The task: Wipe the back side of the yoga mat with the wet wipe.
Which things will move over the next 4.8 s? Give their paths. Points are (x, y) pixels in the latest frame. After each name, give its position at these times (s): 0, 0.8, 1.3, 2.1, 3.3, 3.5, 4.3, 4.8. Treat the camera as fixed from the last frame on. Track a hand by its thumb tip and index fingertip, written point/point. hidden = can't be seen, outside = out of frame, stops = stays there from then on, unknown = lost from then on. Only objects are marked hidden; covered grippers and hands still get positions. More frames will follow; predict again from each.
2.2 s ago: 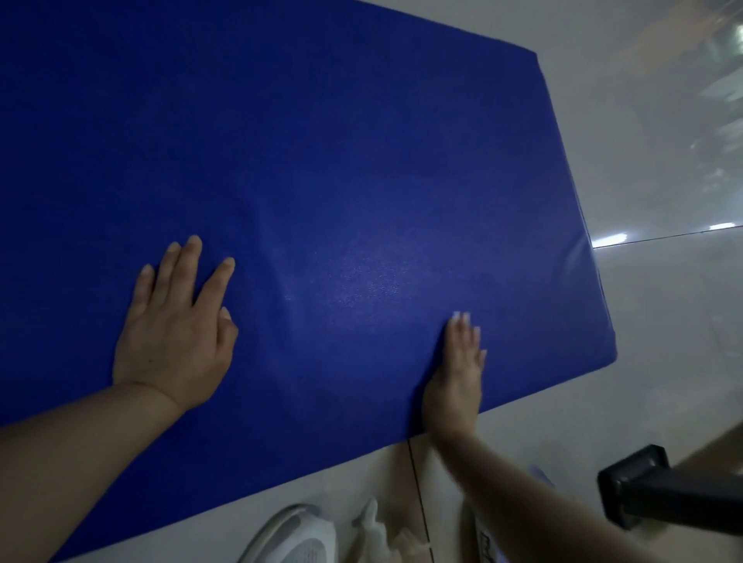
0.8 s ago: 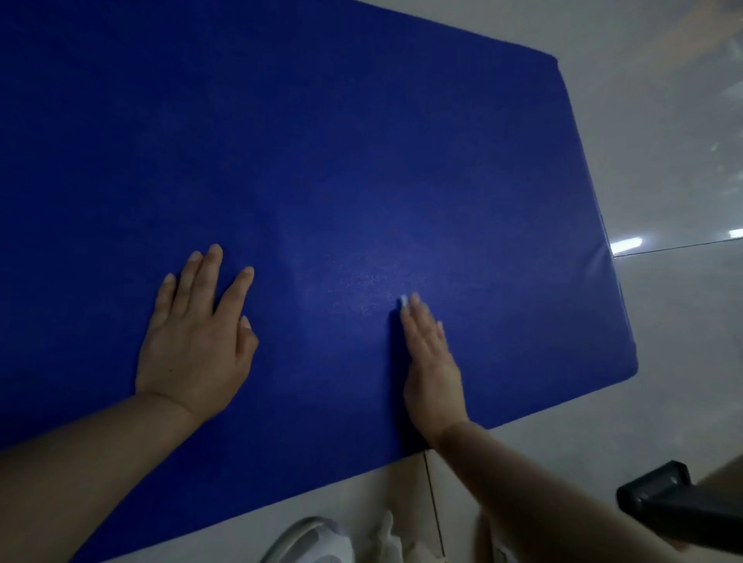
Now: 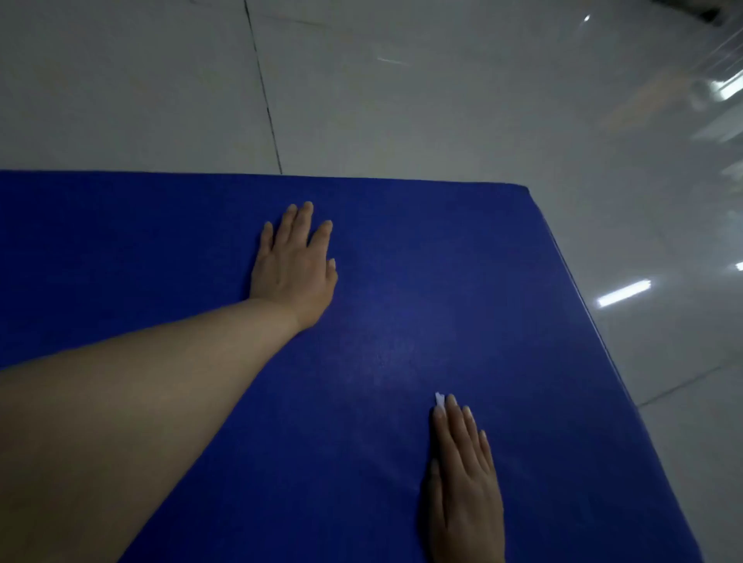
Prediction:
white wet wipe: (443, 407) (437, 249) (434, 178) (342, 188) (371, 183) (447, 185) (431, 181) (423, 182)
right hand: (436, 452)/(438, 398) (350, 203)/(338, 161) (446, 202)/(436, 160) (378, 220)/(346, 175) (396, 214)/(377, 169) (465, 200)/(450, 178) (437, 172)/(455, 155) (438, 193)/(424, 181)

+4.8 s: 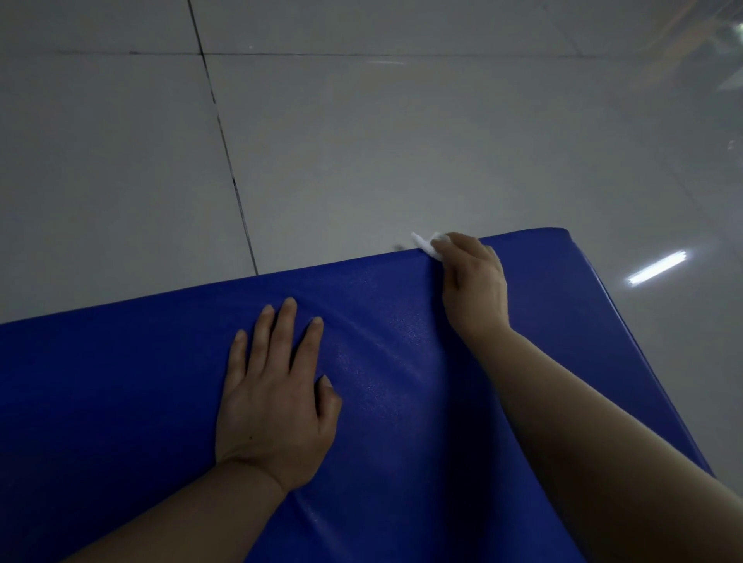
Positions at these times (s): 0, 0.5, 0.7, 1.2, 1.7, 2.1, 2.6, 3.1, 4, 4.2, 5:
white wet wipe: (435, 248) (438, 259) (503, 263) (548, 304) (584, 356) (529, 428) (590, 424) (490, 531) outside outside outside
left hand: (320, 376)/(306, 324) (319, 375)/(305, 324) (319, 374)/(305, 322) (320, 374)/(304, 321) (321, 372)/(304, 319) (324, 370)/(305, 315) (344, 410)/(335, 361) (392, 559)/(374, 487) outside/(374, 486) outside/(373, 485) (389, 551)/(370, 481)
right hand: (456, 263)/(437, 246) (456, 289)/(413, 239) (506, 288)/(489, 228) (552, 348)/(538, 271) (573, 405)/(573, 339) (513, 459)/(503, 402) (564, 439)/(572, 384) outside/(455, 508) outside/(617, 537) outside outside

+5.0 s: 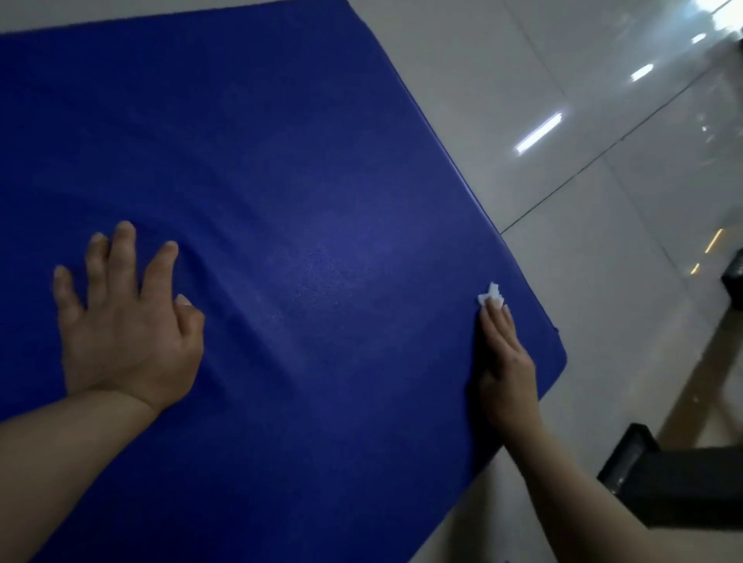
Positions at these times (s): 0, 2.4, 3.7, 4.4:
white wet wipe: (495, 309) (375, 135) (295, 51) (340, 28)
left hand: (181, 293)/(156, 248) (181, 165)/(138, 137) (167, 184)/(124, 149) (156, 86)/(151, 64)
right hand: (487, 357)/(485, 297) (365, 163)/(362, 99) (277, 82)/(254, 13) (332, 62)/(334, 9)

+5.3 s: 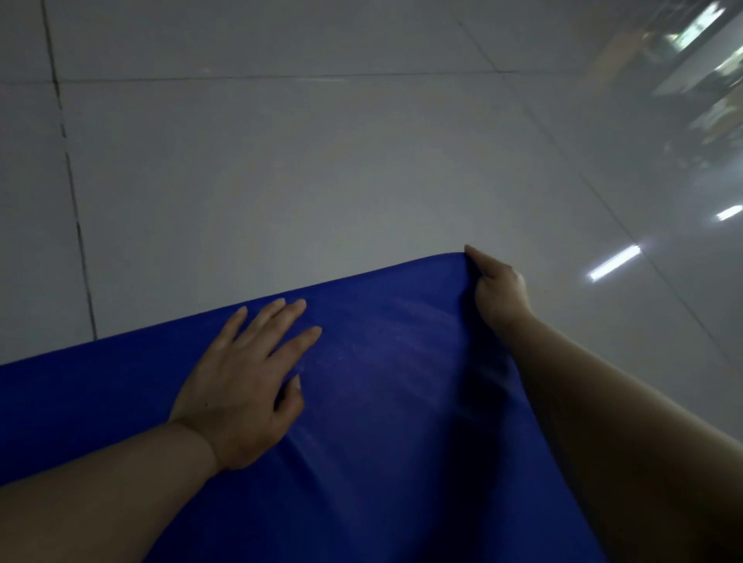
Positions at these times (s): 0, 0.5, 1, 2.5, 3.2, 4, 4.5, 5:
white wet wipe: (507, 293) (528, 293) (531, 334) (641, 510) (672, 550) outside (667, 562) (559, 384)
left hand: (295, 377)/(311, 333) (297, 374)/(311, 330) (304, 405)/(312, 359) (415, 542)/(396, 463) (408, 535)/(399, 461) (410, 537)/(400, 461) (415, 545)/(396, 467) (414, 548)/(402, 476)
right hand: (492, 281)/(470, 249) (523, 341)/(520, 292) (491, 335)/(506, 302) outside (642, 545)/(615, 490) outside outside/(663, 540) (541, 380)/(536, 339)

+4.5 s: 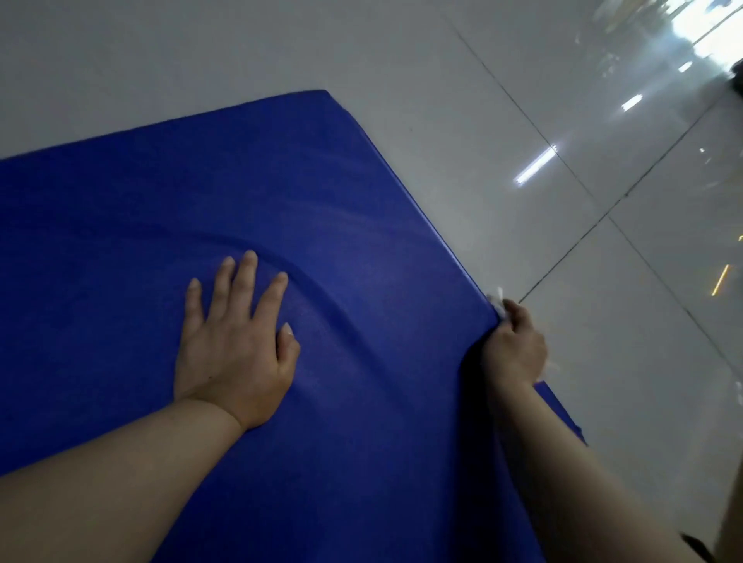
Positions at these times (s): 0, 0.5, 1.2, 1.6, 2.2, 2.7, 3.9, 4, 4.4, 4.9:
white wet wipe: (507, 316) (415, 195) (400, 173) (284, 82) (77, 130) (95, 128) outside outside outside outside
left hand: (284, 323)/(268, 278) (283, 324)/(276, 285) (138, 272)/(146, 234) (141, 274)/(149, 235) (129, 255)/(111, 188) (96, 230)/(92, 175) outside outside outside outside
right hand: (510, 320)/(504, 300) (396, 192)/(395, 163) (391, 180)/(386, 137) (291, 81)/(275, 65) (55, 72)/(38, 97) (189, 210)/(191, 183) (68, 219)/(104, 161) outside outside outside

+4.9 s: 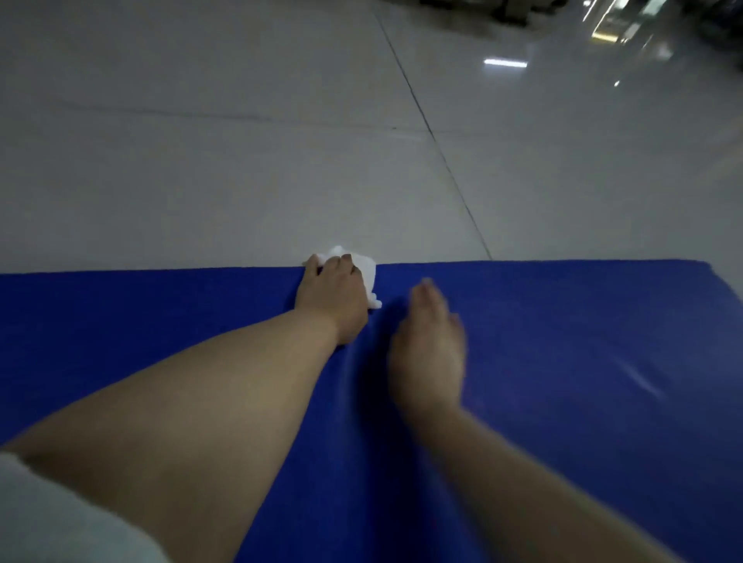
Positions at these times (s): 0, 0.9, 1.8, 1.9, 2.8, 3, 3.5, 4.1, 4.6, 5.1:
white wet wipe: (351, 273) (290, 272) (114, 275) (115, 276) (87, 278) (92, 283) outside outside outside outside
left hand: (358, 295)/(354, 276) (332, 285)/(315, 271) (130, 283)/(139, 269) (130, 281)/(141, 268) (101, 315)/(122, 273) (129, 300)/(123, 266) outside outside outside outside
right hand: (414, 323)/(428, 282) (353, 344)/(386, 307) (100, 396)/(186, 309) (86, 411)/(187, 316) (82, 389)/(186, 312) (87, 386)/(186, 312) (140, 356)/(203, 311) outside outside outside

